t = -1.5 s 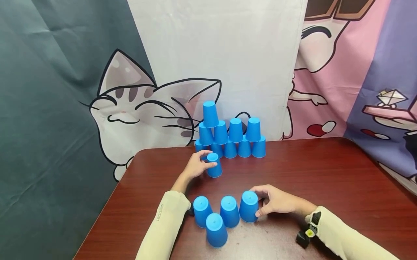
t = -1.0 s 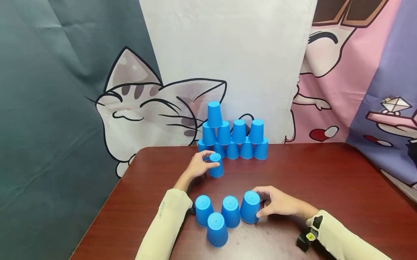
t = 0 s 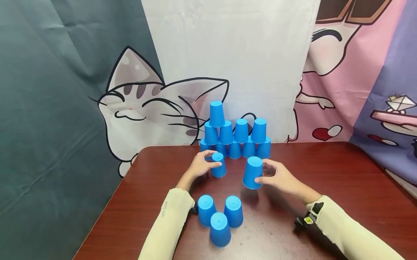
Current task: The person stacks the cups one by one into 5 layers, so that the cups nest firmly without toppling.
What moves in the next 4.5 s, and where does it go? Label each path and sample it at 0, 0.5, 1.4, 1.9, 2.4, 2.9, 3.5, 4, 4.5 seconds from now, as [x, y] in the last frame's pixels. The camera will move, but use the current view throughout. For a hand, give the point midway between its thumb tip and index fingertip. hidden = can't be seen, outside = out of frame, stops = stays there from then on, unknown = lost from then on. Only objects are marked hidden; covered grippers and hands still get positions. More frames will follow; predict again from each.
blue plastic cup: [253, 173] [252, 151] [244, 127] [240, 116] [238, 112] [235, 113] stops
right hand: [255, 171] [254, 149] [248, 124] [243, 114] [240, 110] [238, 112] [245, 110] [247, 141] [234, 183]

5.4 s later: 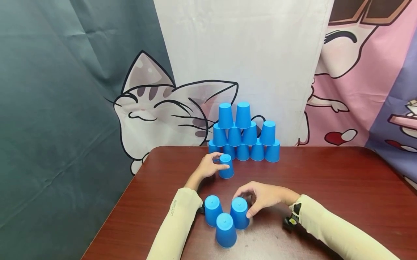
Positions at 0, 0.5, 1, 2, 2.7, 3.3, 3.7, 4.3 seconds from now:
blue plastic cup: [240, 213] [242, 210] [252, 183] [270, 148] [267, 123] [265, 115] [264, 113] [261, 114]
right hand: [239, 210] [242, 206] [253, 178] [272, 142] [271, 115] [269, 108] [268, 106] [265, 108]

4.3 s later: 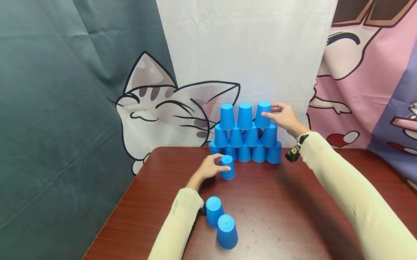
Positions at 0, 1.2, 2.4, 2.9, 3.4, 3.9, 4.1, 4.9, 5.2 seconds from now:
blue plastic cup: [227, 168] [228, 165] [227, 126] [227, 105] [232, 93] stops
left hand: [227, 163] [228, 161] [226, 119] [227, 97] [230, 84] [234, 85] [233, 87] [231, 89] [226, 93]
right hand: [267, 109] [270, 146] [249, 192] [243, 206] [243, 213] stops

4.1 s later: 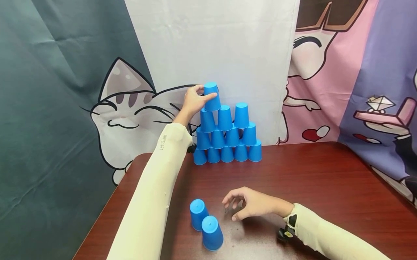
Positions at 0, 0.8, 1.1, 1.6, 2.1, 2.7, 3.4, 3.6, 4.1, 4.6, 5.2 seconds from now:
left hand: [210, 89] [208, 92] [204, 95] [203, 101] [201, 103] [194, 117] [194, 136] [194, 141] [196, 154] [200, 168] [199, 169]
right hand: [227, 213] [226, 213] [227, 214] [227, 214] [228, 214] [228, 216] [226, 217] [225, 219] [224, 221] [220, 224] [214, 228]

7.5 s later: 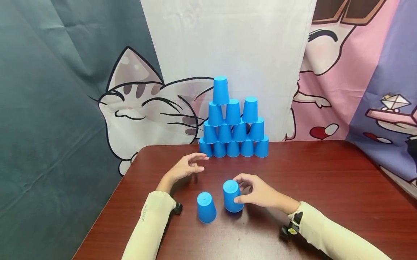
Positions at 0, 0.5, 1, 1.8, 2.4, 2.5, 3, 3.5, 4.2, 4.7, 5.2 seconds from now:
blue plastic cup: [233, 196] [238, 181] [242, 168] [246, 146] [246, 124] [246, 120] [245, 101] [247, 89] [243, 88] stops
left hand: [205, 162] [204, 162] [204, 162] [207, 162] [210, 170] [211, 174] [210, 187] [209, 193] [209, 200] [210, 203] [209, 206]
right hand: [232, 192] [238, 177] [242, 164] [248, 140] [249, 117] [249, 113] [248, 94] [250, 83] stops

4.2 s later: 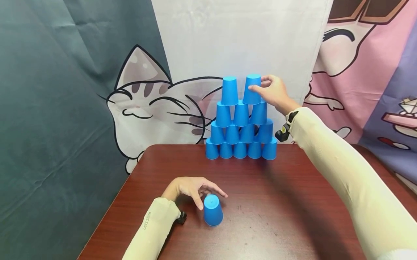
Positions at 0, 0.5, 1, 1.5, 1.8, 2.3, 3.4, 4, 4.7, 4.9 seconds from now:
blue plastic cup: [212, 210] [212, 210] [214, 210] [215, 209] [217, 206] [222, 193] [233, 138] [240, 101] [247, 68] [247, 66]
left hand: [216, 203] [217, 206] [216, 209] [217, 208] [218, 204] [223, 190] [231, 133] [237, 94] [245, 62] [245, 59]
right hand: [256, 82] [256, 82] [258, 83] [269, 101] [267, 117] [255, 144] [246, 170] [245, 174] [243, 179] [242, 181]

